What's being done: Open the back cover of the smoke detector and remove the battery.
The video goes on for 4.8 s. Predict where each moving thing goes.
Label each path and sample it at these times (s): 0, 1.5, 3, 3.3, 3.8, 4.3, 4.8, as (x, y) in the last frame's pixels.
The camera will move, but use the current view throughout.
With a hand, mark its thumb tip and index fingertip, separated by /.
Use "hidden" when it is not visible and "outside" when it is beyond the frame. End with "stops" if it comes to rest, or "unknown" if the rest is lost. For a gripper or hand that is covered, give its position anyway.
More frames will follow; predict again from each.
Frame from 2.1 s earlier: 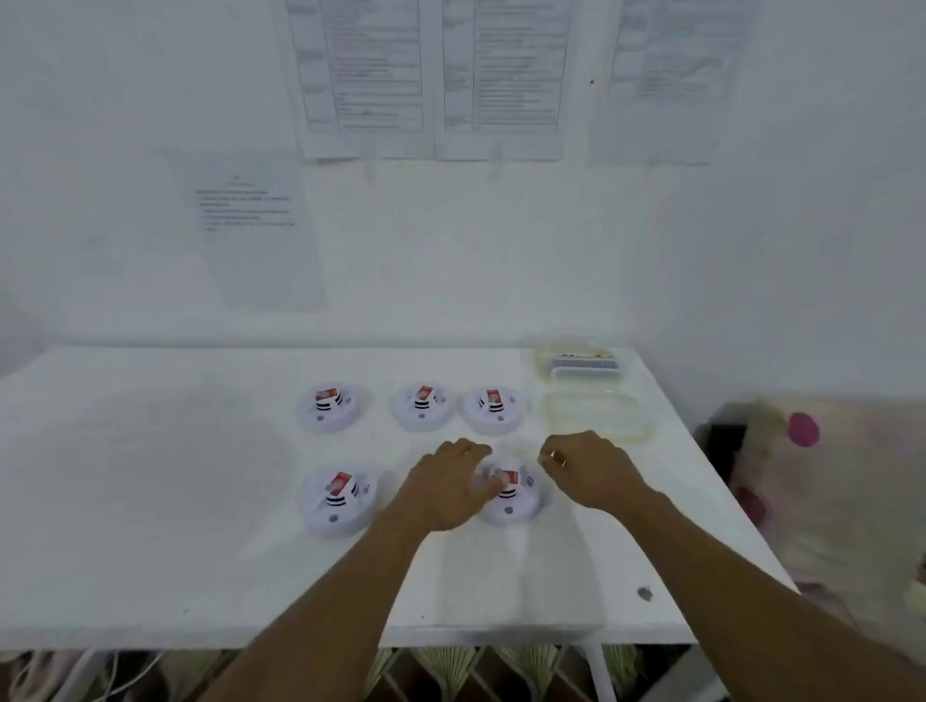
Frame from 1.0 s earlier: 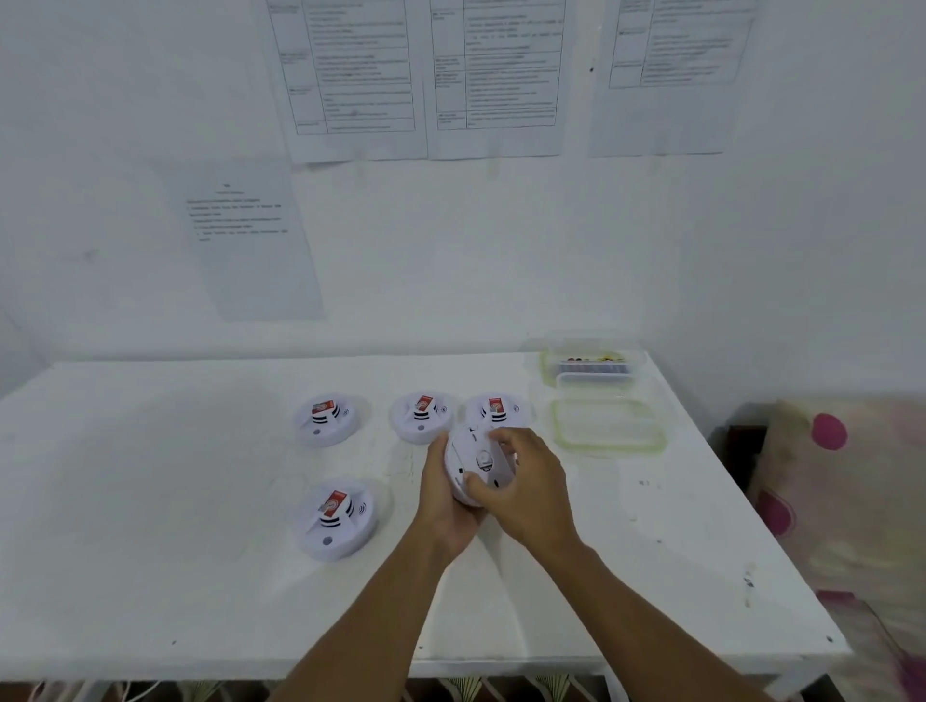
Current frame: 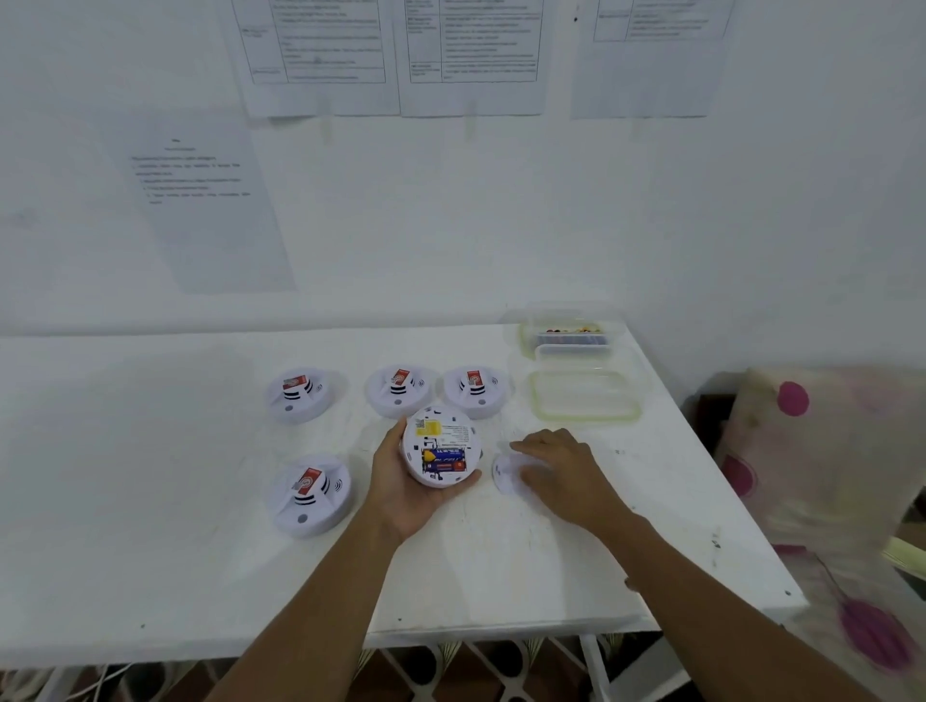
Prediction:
white round smoke detector: (441, 447) (435, 427) (470, 374) (459, 382) (448, 379) (481, 375) (476, 378)
blue and yellow battery: (443, 454) (449, 430) hidden (548, 387) stops
blue and red battery: (444, 466) (439, 449) (477, 395) (464, 402) (455, 399) (542, 346) (558, 384)
left hand: (415, 420)/(454, 421) (412, 400)/(455, 400) (437, 358)/(473, 354) (424, 362)/(460, 361) (413, 361)/(452, 358) (443, 349)/(486, 355) (443, 354)/(481, 356)
right hand: (524, 470)/(510, 447) (435, 435)/(435, 424) (499, 390)/(497, 389) (485, 396)/(482, 393) (472, 391)/(478, 393) (552, 343)/(555, 336) (556, 380)/(558, 380)

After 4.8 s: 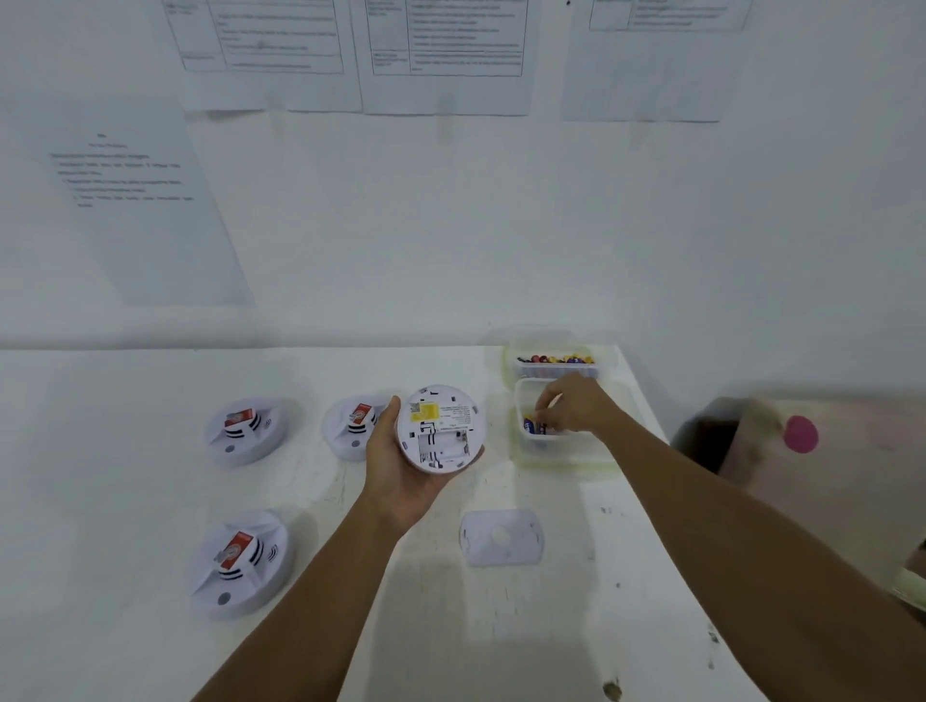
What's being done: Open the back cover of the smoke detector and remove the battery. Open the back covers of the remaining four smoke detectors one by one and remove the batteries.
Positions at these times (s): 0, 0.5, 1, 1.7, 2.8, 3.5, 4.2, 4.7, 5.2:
white round smoke detector: (440, 428) (426, 458) (424, 516) hidden (425, 525) stops
white round smoke detector: (242, 562) (242, 562) (242, 562) (242, 562) (218, 530) (196, 515) (195, 515) (217, 510) (247, 490)
white plastic back cover: hidden hidden hidden hidden (252, 518) (301, 551) (305, 537) (312, 543) (312, 543)
black and silver battery: hidden hidden hidden hidden hidden (202, 522) (203, 525) (222, 523) (238, 508)
black and silver battery: hidden hidden hidden hidden hidden (172, 551) (169, 555) (190, 552) (223, 527)
left hand: (404, 397)/(451, 396) (395, 423)/(437, 423) (390, 494)/(403, 490) (295, 542)/(289, 509) (204, 488)/(253, 488) (156, 482)/(229, 472) (156, 483)/(232, 471) (201, 469)/(251, 470) (224, 455)/(278, 458)
right hand: (538, 420)/(540, 421) (477, 435)/(475, 441) (457, 507)/(459, 505) (376, 504)/(367, 507) (201, 560)/(237, 500) (307, 527)/(301, 500) (297, 540)/(294, 519) (211, 529)/(228, 496) (227, 520)/(241, 492)

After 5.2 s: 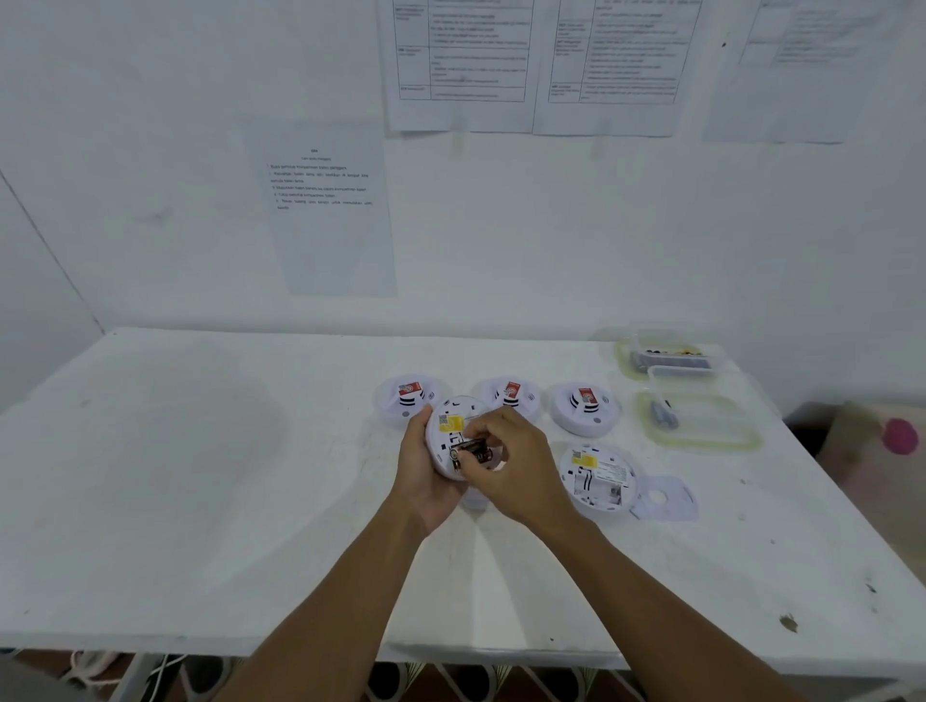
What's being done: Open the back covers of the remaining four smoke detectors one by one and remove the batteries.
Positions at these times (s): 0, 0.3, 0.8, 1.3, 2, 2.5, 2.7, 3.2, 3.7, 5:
white round smoke detector: (462, 437) (491, 417) (568, 387) (584, 386) (564, 385) (565, 385) (568, 383) (578, 385) (524, 409) (422, 472)
black and silver battery: (472, 446) (505, 422) (702, 399) (679, 406) stops
black and silver battery: (466, 459) (492, 441) (580, 405) (596, 404) (587, 400) (630, 374) (704, 391) (692, 408) stops
left hand: (435, 409)/(479, 414) (464, 389)/(510, 396) (545, 359)/(580, 363) (565, 357)/(596, 361) (540, 362)/(571, 360) (542, 358)/(573, 361) (544, 356)/(577, 358) (559, 350)/(591, 359) (503, 371)/(528, 383) (524, 413)/(519, 391)
right hand: (461, 456)/(465, 436) (502, 426)/(500, 416) (693, 387)/(696, 384) (695, 407)/(685, 397) (603, 399)/(602, 397) (642, 369)/(650, 362) (704, 381)/(707, 377) (698, 398)/(693, 403) (566, 404)/(566, 399) (596, 399)/(588, 400)

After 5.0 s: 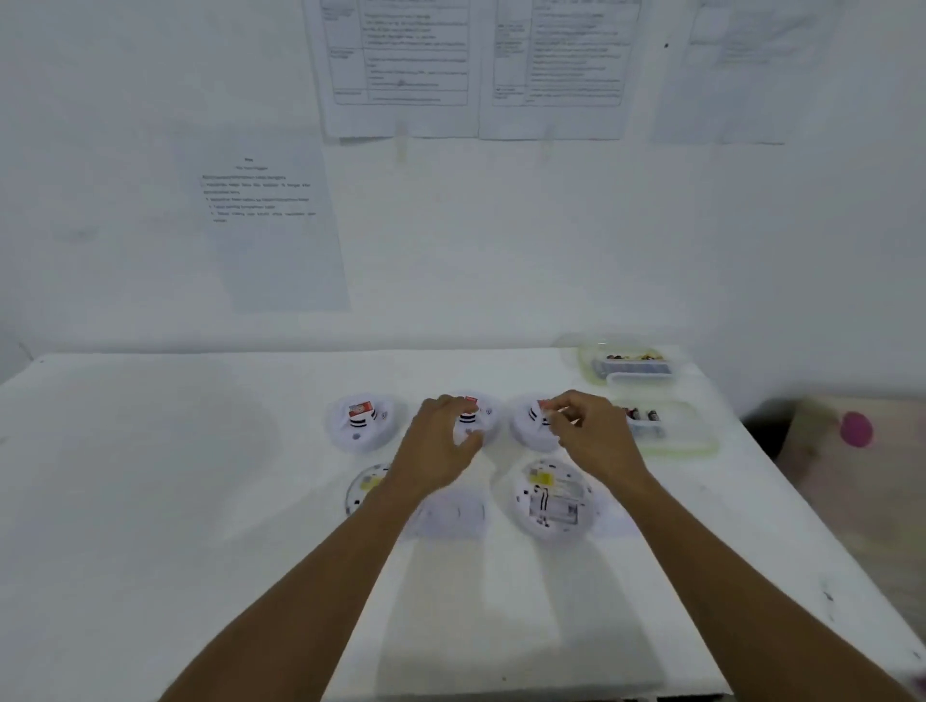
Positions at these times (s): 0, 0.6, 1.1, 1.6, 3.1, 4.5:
white round smoke detector: (537, 421) (538, 422) (528, 388) (521, 387) (471, 385) (502, 393)
white plastic back cover: hidden hidden (545, 383) (538, 380) (545, 430) hidden
blue and yellow battery: hidden hidden hidden hidden (511, 366) (571, 370)
left hand: (478, 431)/(474, 407) (574, 437)/(552, 391) (528, 357)/(552, 361) (514, 358)/(545, 362) (453, 356)/(483, 356) (496, 370)/(528, 369)
right hand: (551, 414)/(544, 415) (615, 414)/(590, 414) (548, 386)/(559, 364) (530, 385)/(552, 360) (560, 424)/(550, 414) (518, 409)/(527, 387)

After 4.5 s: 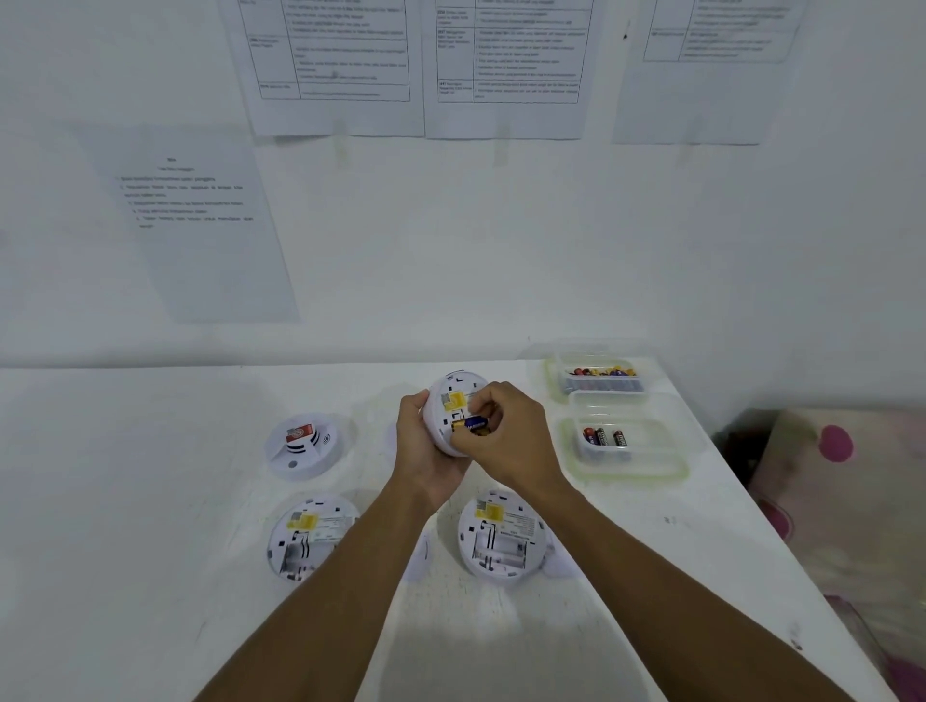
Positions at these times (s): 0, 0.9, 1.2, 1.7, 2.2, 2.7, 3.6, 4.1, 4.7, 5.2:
white round smoke detector: (457, 412) (473, 410) (503, 407) (501, 405) (495, 406) (493, 411) (522, 401) (501, 405) (483, 430) (468, 438)
blue and yellow battery: (472, 423) (572, 388) (640, 435) (657, 437) stops
blue and yellow battery: hidden (478, 432) (506, 429) (504, 428) (502, 427) (502, 431) (641, 436) (652, 437) stops
left hand: (438, 394)/(476, 391) (450, 389)/(481, 379) (482, 385)/(512, 376) (470, 378)/(507, 380) (459, 380)/(498, 379) (458, 385)/(496, 382) (491, 372)/(522, 375) (472, 375)/(500, 378) (445, 456)/(439, 419) (419, 458)/(415, 414)
right hand: (459, 438)/(469, 414) (575, 376)/(568, 370) (631, 427)/(633, 426) (622, 411)/(618, 411) (532, 427)/(527, 420) (529, 422)/(525, 423) (642, 423)/(644, 426) (528, 399)/(532, 396) (514, 419)/(517, 420) (499, 428)/(501, 428)

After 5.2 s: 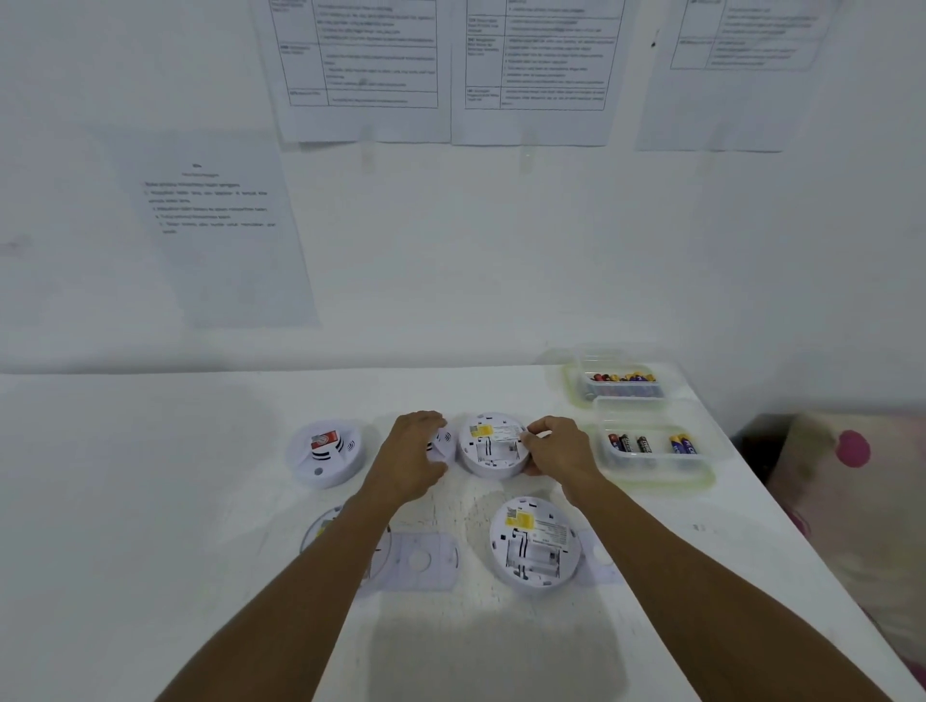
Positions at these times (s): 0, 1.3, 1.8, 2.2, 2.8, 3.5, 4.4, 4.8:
white round smoke detector: (437, 444) (390, 436) (344, 438) (332, 425) (332, 417) (353, 439) (517, 414) (569, 403)
white plastic back cover: hidden (429, 424) (449, 426) (437, 453) (435, 457) hidden (417, 456) (417, 456)
black and silver battery: hidden hidden (367, 440) (352, 430) (355, 425) (383, 444) (643, 413) (666, 442)
left hand: (444, 465)/(438, 420) (384, 400)/(428, 402) (323, 404)/(370, 403) (309, 396)/(354, 394) (315, 391)/(360, 390) (349, 409)/(393, 407) (476, 386)/(512, 379) (519, 379)/(552, 374)
right hand: (524, 435)/(525, 434) (399, 445)/(426, 403) (467, 417)/(448, 422) (446, 429)/(425, 431) (418, 465)/(418, 436) (372, 458)/(381, 438) (642, 397)/(635, 394) (657, 432)/(662, 433)

